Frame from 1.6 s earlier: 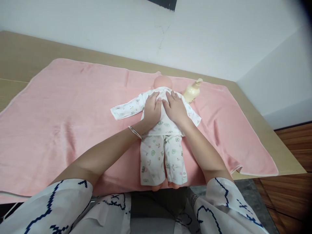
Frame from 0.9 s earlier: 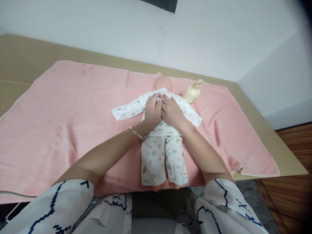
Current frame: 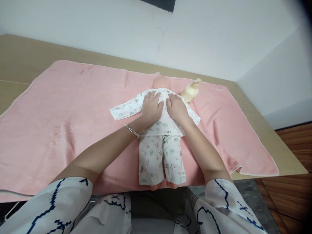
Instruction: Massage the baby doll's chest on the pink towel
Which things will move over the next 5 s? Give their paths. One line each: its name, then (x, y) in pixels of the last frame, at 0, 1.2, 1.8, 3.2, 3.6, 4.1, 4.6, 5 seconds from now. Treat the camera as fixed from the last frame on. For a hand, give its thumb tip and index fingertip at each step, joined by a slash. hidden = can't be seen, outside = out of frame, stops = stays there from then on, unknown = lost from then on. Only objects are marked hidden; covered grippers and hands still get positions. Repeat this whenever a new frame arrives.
left hand: (161, 102)/(161, 94) (164, 105)/(164, 104) (163, 106)/(163, 108) (158, 99)/(158, 99) (161, 103)/(159, 100) (162, 106)/(161, 100) (161, 102)/(157, 96) (161, 103)/(159, 94)

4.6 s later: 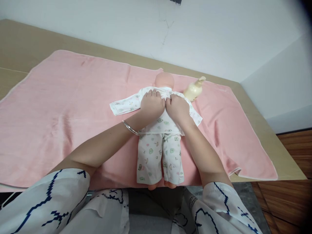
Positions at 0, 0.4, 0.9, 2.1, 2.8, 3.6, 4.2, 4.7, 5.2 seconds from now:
right hand: (169, 98)/(168, 101) (169, 97)/(170, 91) (168, 97)/(169, 90) (170, 95)/(168, 102) (167, 97)/(168, 100) (167, 96)/(169, 90) (165, 99)/(169, 94) (166, 99)/(168, 92) (168, 98)/(169, 91)

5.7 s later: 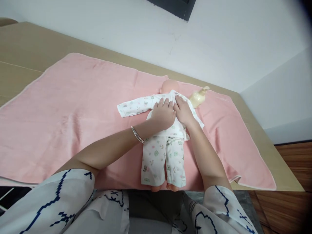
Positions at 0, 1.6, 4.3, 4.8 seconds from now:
left hand: (172, 109)/(170, 101) (171, 91)/(174, 90) unknown
right hand: (174, 104)/(174, 96) (180, 102)/(176, 89) unknown

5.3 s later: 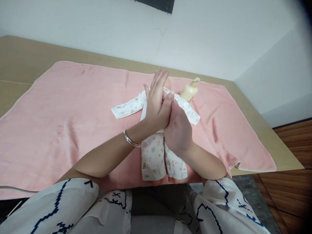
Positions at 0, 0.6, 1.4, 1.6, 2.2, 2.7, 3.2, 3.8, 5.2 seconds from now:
baby doll in white patterned pajamas: (161, 131) (162, 125) stops
left hand: (171, 93)/(171, 71) (157, 94)/(159, 90) (159, 96)/(161, 93) (159, 96)/(161, 92) (164, 102)/(162, 94) (163, 107)/(162, 98) (161, 103)/(160, 100) (161, 98)/(157, 90) (164, 104)/(162, 100)
right hand: (173, 99)/(153, 90) (163, 101)/(156, 96) (161, 105)/(159, 96) (163, 99)/(165, 91) (166, 98)/(168, 92) (167, 97)/(163, 92) (165, 99)/(161, 98) (167, 99)/(165, 102) unknown

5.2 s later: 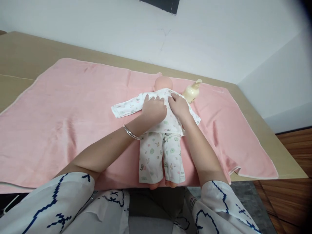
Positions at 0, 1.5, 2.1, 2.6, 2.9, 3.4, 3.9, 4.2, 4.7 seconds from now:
left hand: (164, 105)/(163, 101) (161, 99)/(158, 94) (161, 99)/(158, 94) (163, 104)/(159, 102) (161, 99)/(159, 98) (163, 102)/(161, 101) (163, 109)/(161, 101) (162, 104)/(159, 103) (163, 109)/(161, 101)

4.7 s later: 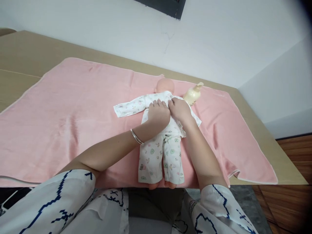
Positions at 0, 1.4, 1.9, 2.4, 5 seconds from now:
right hand: (170, 100)/(169, 104) (169, 103)/(166, 105) (165, 107)/(161, 103) (170, 101)/(167, 102) (163, 100)/(159, 95)

